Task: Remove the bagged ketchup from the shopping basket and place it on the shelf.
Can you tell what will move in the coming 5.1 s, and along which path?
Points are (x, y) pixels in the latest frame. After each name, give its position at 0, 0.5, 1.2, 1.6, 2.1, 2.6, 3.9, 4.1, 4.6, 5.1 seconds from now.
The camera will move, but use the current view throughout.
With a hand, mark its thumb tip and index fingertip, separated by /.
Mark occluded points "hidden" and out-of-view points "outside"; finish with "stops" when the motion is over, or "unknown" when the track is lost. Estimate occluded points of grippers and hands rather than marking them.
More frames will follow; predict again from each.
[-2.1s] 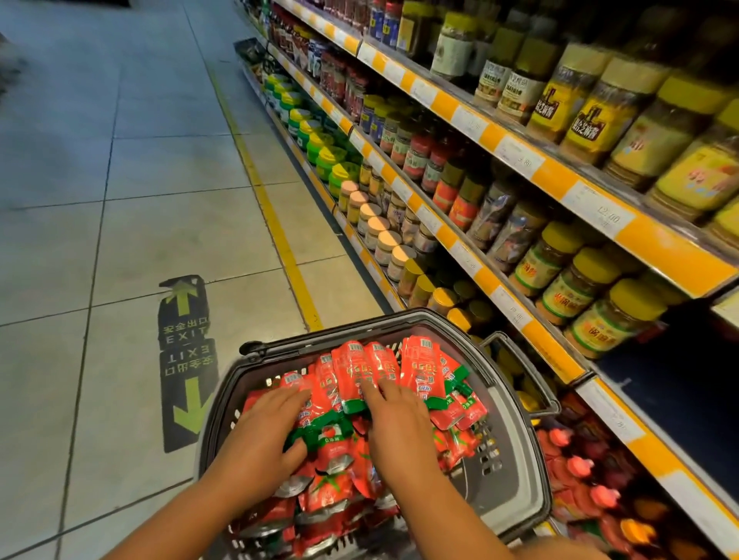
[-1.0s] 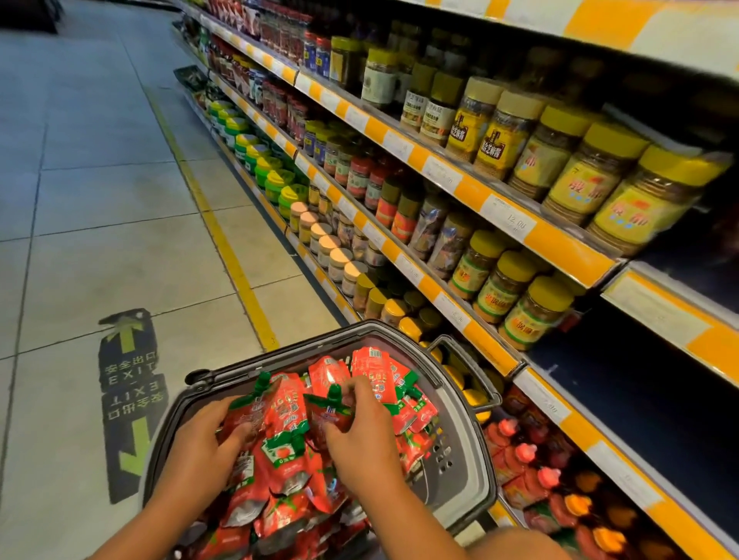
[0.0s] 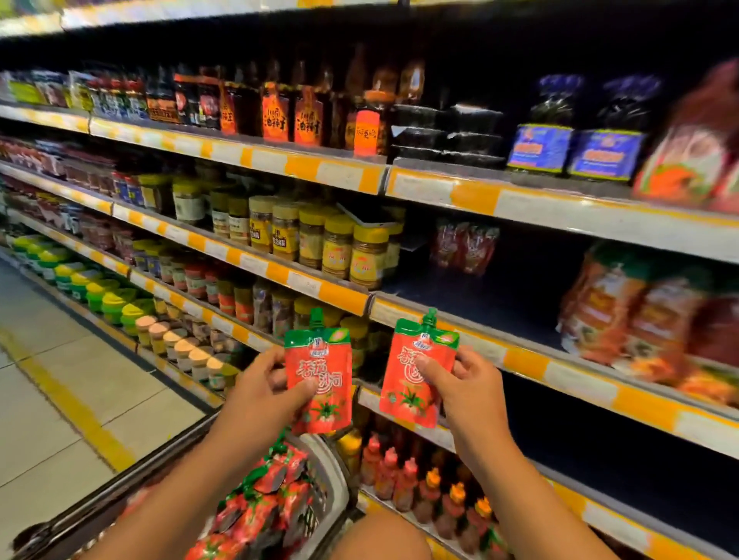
red ketchup pouch with green top: (319, 379) (412, 297) (436, 278) (439, 276) (443, 262) (450, 251) (450, 247) (445, 245) (440, 252) (440, 252)
red ketchup pouch with green top: (418, 372) (497, 311) (491, 289) (487, 285) (484, 270) (484, 258) (478, 252) (475, 253) stops
left hand: (314, 379)/(308, 360) (411, 295)/(407, 282) (430, 283)/(426, 265) (438, 286)/(426, 261) (440, 272)/(424, 245) (446, 253)/(439, 234) (442, 253)/(430, 225) (449, 251)/(438, 231) (330, 342)/(335, 309) (139, 527)/(138, 493)
right hand: (418, 361)/(422, 352) (503, 301)/(512, 289) (484, 298)/(501, 277) (483, 303)/(497, 279) (471, 284)/(483, 270) (475, 273)/(481, 266) (468, 276)/(477, 271) (470, 273)/(482, 264) (389, 345)/(393, 304) (239, 465)/(242, 412)

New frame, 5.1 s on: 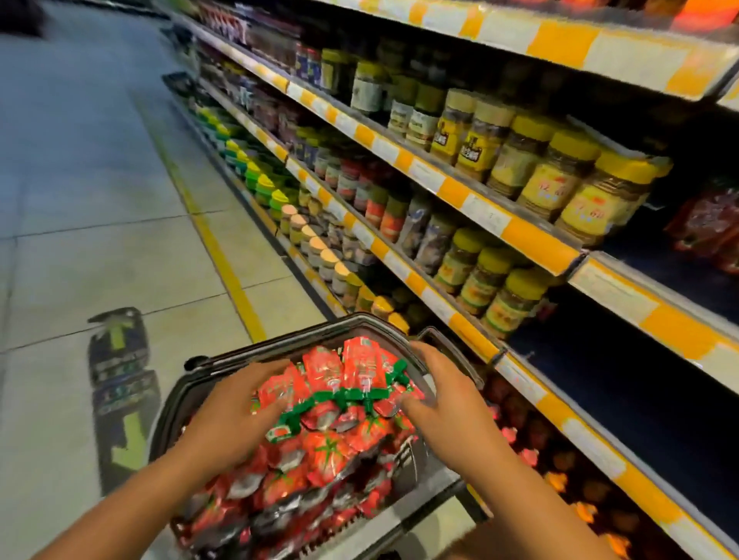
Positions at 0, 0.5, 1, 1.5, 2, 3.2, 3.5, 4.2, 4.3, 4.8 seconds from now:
red ketchup pouch with green top: (286, 390) (286, 390) (286, 390) (288, 400) (297, 413) (281, 378) (272, 357) (553, 287) (628, 279) outside
red ketchup pouch with green top: (363, 367) (363, 367) (363, 367) (362, 370) (365, 375) (382, 384) (406, 368) outside outside outside
left hand: (291, 404)/(292, 370) (263, 443)/(268, 403) (307, 428)/(295, 379) (311, 447)/(298, 393) (307, 455)/(302, 404) (281, 391)/(274, 374) (271, 365)/(252, 340) (537, 281)/(543, 249) (615, 268)/(626, 235) (732, 220)/outside
right hand: (395, 391)/(406, 336) (360, 409)/(354, 361) (369, 410)/(360, 371) (376, 424)/(365, 384) (378, 372)/(377, 363) (378, 388)/(385, 382) (405, 373)/(421, 362) outside outside outside

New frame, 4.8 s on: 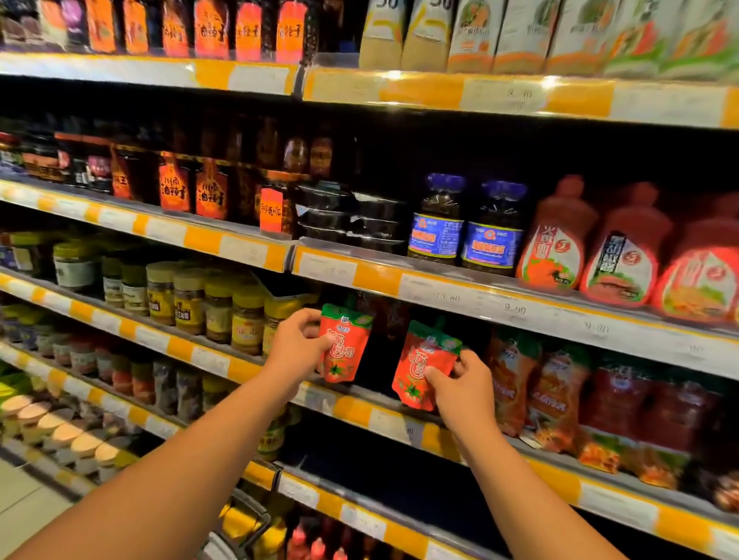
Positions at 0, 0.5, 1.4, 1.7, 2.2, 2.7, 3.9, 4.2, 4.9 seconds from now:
red ketchup pouch with green top: (342, 343) (351, 336) (353, 320) stops
red ketchup pouch with green top: (425, 365) (406, 352) (383, 332) stops
left hand: (331, 336)/(327, 321) (334, 341)/(332, 327) (350, 320)/(339, 304) (347, 332)/(326, 305) (297, 384)/(300, 358) outside outside outside outside
right hand: (427, 370)/(434, 364) (408, 360)/(421, 341) (384, 345)/(388, 325) (386, 350)/(397, 333) (359, 373)/(367, 343) (180, 539)/(188, 475) outside outside (118, 547)/(133, 552)

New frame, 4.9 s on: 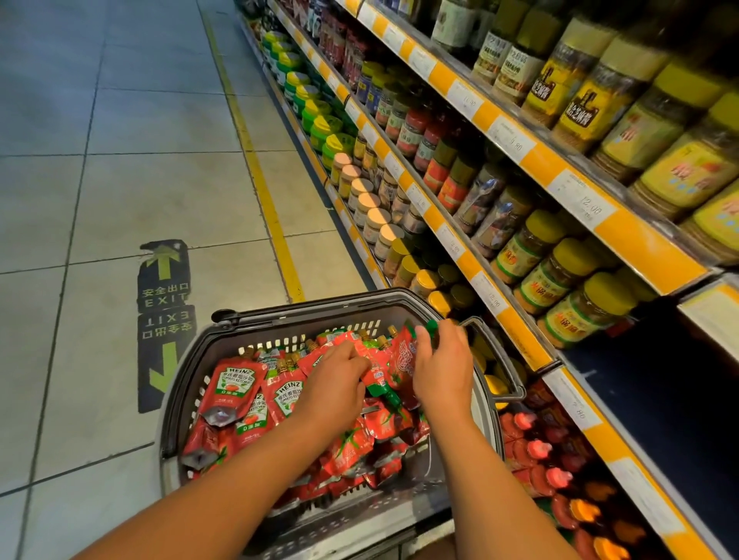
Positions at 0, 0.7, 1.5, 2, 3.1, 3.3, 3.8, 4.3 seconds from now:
red ketchup pouch with green top: (372, 369) (376, 360) (623, 357) outside outside outside outside outside
red ketchup pouch with green top: (406, 356) (447, 347) outside outside outside outside outside outside
left hand: (360, 381)/(369, 369) (369, 354)/(375, 349) (610, 307)/(613, 288) outside outside outside outside outside
right hand: (423, 327)/(430, 339) (446, 354)/(462, 347) outside outside outside outside outside outside

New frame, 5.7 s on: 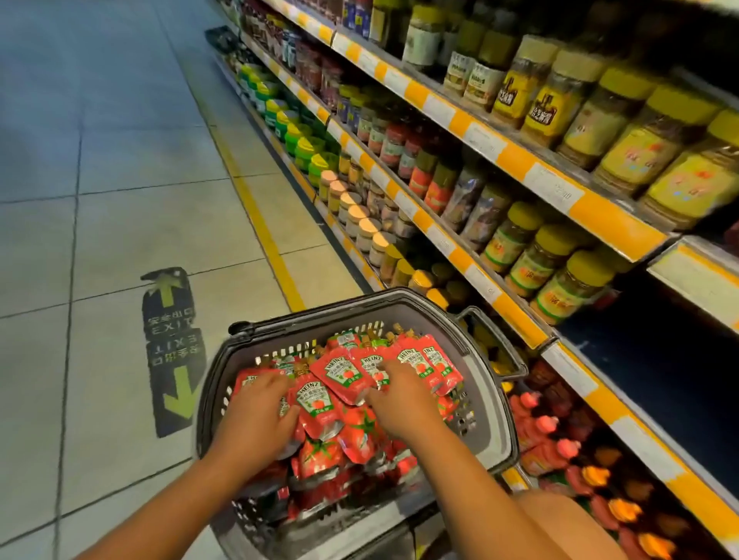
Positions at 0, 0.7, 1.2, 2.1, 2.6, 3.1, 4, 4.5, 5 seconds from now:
red Heinz ketchup pouch: (256, 387) (266, 387) (271, 380) (335, 347) (546, 359) outside outside outside outside
red Heinz ketchup pouch: (375, 369) (373, 367) (377, 363) (439, 345) (717, 403) outside outside outside outside
left hand: (297, 410)/(295, 383) (275, 397)/(260, 370) (269, 399)/(263, 359) (338, 365)/(318, 322) (543, 379)/(535, 357) outside outside outside outside
right hand: (365, 389)/(380, 361) (351, 394)/(373, 375) (355, 393)/(369, 378) (421, 387)/(423, 360) (672, 451)/(689, 403) outside outside outside outside

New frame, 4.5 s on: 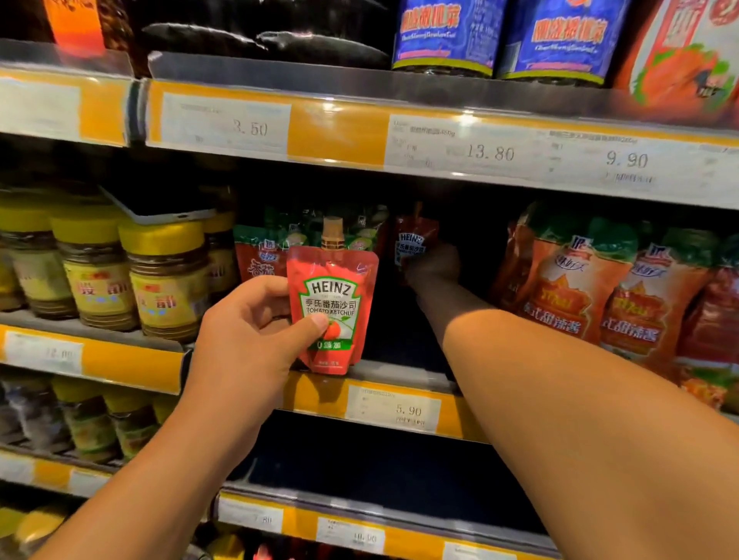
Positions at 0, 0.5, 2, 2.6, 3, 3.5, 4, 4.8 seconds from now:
red Heinz ketchup pouch: (330, 307) (331, 310) (409, 239) (412, 227) (404, 252) (404, 252) hidden hidden
red Heinz ketchup pouch: (413, 247) (413, 239) (448, 258) (448, 258) (448, 258) (448, 258) hidden hidden
left hand: (325, 318)/(313, 293) (328, 319)/(315, 294) (440, 258)/(442, 250) (453, 270)/(425, 240) (370, 447)/(371, 367) outside unknown
right hand: (408, 258)/(423, 251) (409, 258)/(417, 255) (488, 502)/(461, 418) (488, 523)/(455, 414) (474, 478)/(476, 377) outside outside outside

